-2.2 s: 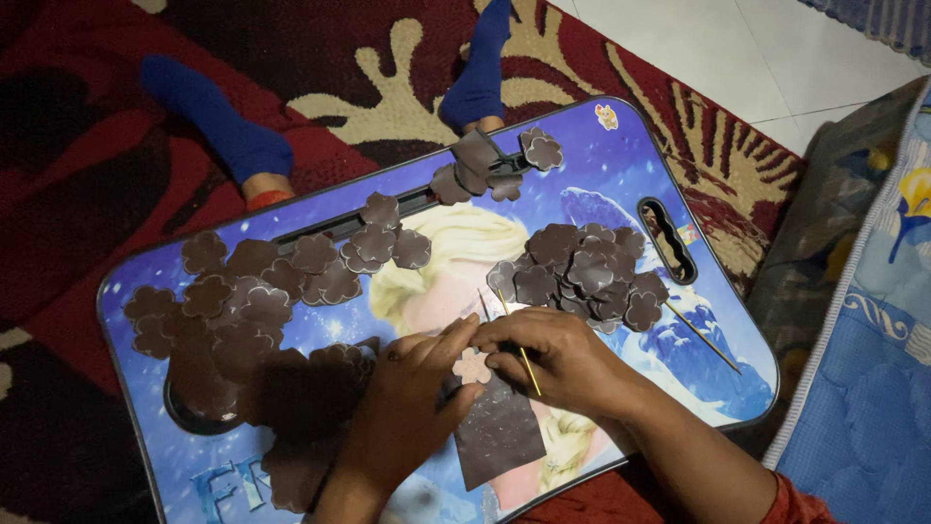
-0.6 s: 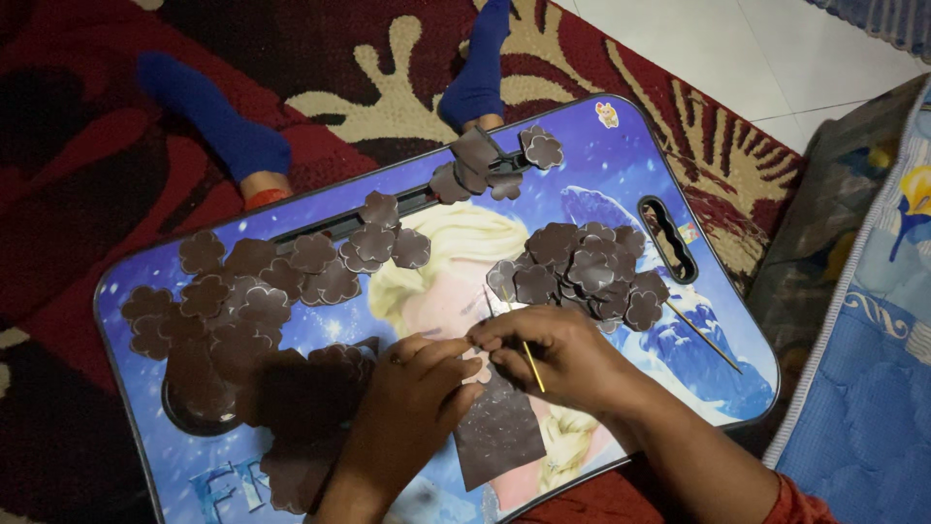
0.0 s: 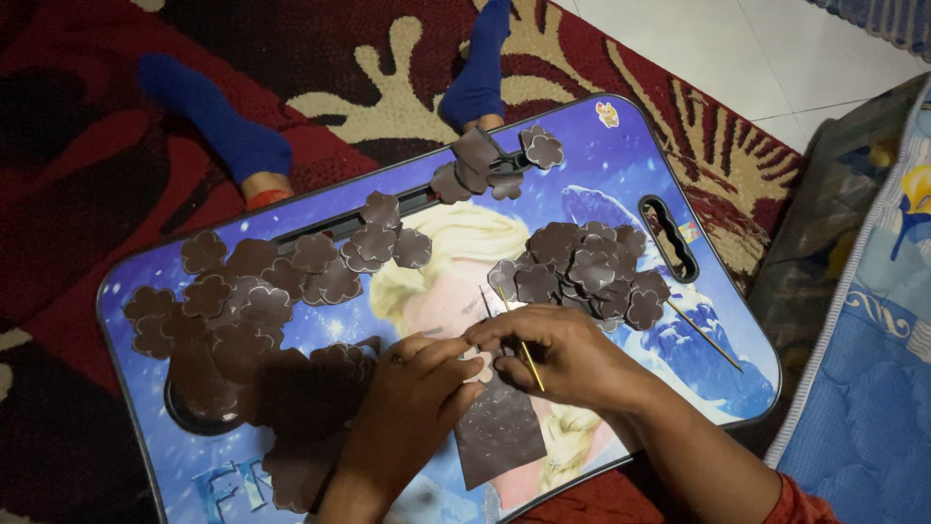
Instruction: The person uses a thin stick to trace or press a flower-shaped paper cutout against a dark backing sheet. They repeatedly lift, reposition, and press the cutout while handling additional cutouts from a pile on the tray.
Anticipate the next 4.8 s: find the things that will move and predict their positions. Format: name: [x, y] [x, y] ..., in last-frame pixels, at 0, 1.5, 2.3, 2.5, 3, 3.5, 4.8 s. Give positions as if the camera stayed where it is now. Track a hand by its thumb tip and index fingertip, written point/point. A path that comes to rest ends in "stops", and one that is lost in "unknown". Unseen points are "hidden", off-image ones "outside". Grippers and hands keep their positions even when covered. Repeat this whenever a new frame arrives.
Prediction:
thin yellow stick: [525, 349] [546, 313] [499, 327] [495, 330] [490, 332] [490, 334] [500, 326]
left hand: [478, 391]/[476, 364] [478, 389]/[472, 380] [495, 408]/[484, 370] [492, 406]/[482, 373] [496, 409]/[478, 385] [493, 407]/[478, 384] [490, 407]/[479, 372]
right hand: [499, 365]/[476, 335] [521, 315]/[495, 316] [490, 353]/[482, 346] [485, 358]/[479, 352] [477, 361]/[470, 351] [479, 359]/[473, 351] [488, 352]/[484, 344]

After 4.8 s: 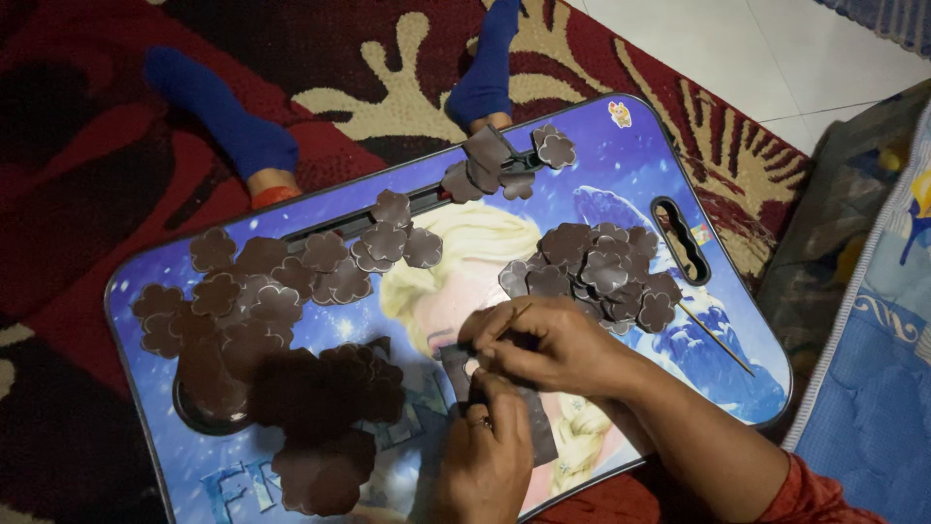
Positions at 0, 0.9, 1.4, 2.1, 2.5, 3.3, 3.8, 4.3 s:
thin yellow stick: [505, 326] [521, 321] [526, 327] [524, 325] [528, 326] [533, 336] stops
left hand: [494, 407]/[484, 372] [488, 410]/[484, 368] [485, 411]/[485, 374] [484, 407]/[485, 369] [502, 397]/[481, 363] [481, 387]/[481, 369] [483, 382]/[479, 369] [486, 378]/[478, 367]
right hand: [493, 352]/[488, 343] [508, 342]/[501, 337] [510, 347]/[504, 345] [508, 349]/[502, 344] [513, 347]/[506, 343] [517, 364]/[512, 361] [515, 360]/[509, 356] [514, 353]/[509, 352]

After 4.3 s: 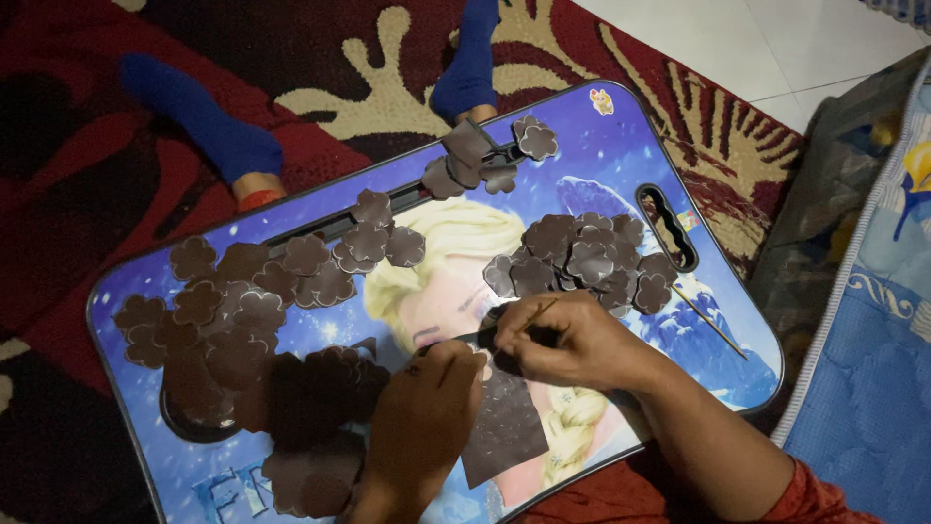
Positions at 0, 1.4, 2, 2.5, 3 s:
thin yellow stick: [524, 326] [523, 347] [522, 348] [518, 356] [517, 360]
right hand: [510, 347]/[506, 345] [509, 378]/[502, 373] [503, 376]/[494, 373] [501, 381]/[497, 377] [497, 385]/[490, 381]

